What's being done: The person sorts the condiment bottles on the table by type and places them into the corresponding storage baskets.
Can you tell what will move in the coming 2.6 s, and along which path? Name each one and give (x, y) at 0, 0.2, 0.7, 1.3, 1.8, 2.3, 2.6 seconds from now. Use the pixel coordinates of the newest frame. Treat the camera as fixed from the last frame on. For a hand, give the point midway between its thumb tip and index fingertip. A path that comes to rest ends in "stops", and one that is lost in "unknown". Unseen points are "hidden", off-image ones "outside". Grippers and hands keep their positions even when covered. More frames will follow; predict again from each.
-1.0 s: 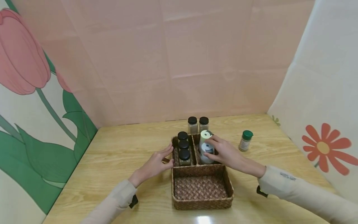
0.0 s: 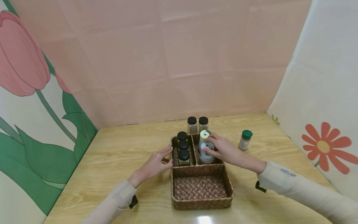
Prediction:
right hand: (212, 147) (212, 146) (214, 143) (214, 136) (213, 128) (212, 125) (212, 122)

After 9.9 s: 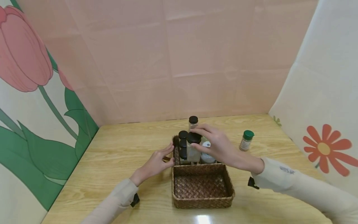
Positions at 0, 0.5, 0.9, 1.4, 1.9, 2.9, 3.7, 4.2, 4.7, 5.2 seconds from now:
black-capped glass spice jar: (194, 147) (191, 157) (187, 166) (182, 173) (181, 177) (181, 179) stops
right hand: (200, 139) (195, 148) (190, 156) (185, 166) (185, 173) (186, 176) (185, 172) (190, 167) (200, 161) (208, 155)

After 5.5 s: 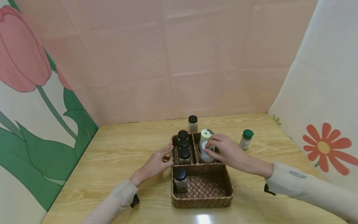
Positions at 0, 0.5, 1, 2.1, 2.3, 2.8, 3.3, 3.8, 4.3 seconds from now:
green-capped spice jar: (246, 140) (246, 140) (246, 140) (247, 140) (247, 140) (246, 140) (242, 139) (237, 134) (232, 132)
right hand: (215, 151) (228, 142) (242, 134) (255, 131) (254, 133) (252, 134) (249, 133) (243, 128) (240, 126)

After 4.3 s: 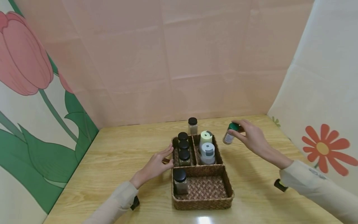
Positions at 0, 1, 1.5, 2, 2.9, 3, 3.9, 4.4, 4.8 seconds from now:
green-capped spice jar: (230, 133) (227, 135) (222, 142) (217, 148) (203, 167) (202, 169) (196, 178) stops
right hand: (239, 127) (235, 129) (229, 136) (223, 143) (207, 163) (206, 165) (201, 175) (200, 174) (201, 167)

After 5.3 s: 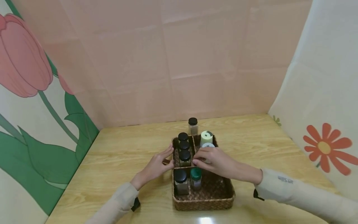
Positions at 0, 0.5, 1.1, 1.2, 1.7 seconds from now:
right hand: (203, 163) (202, 153) (204, 139) (204, 138) (205, 131)

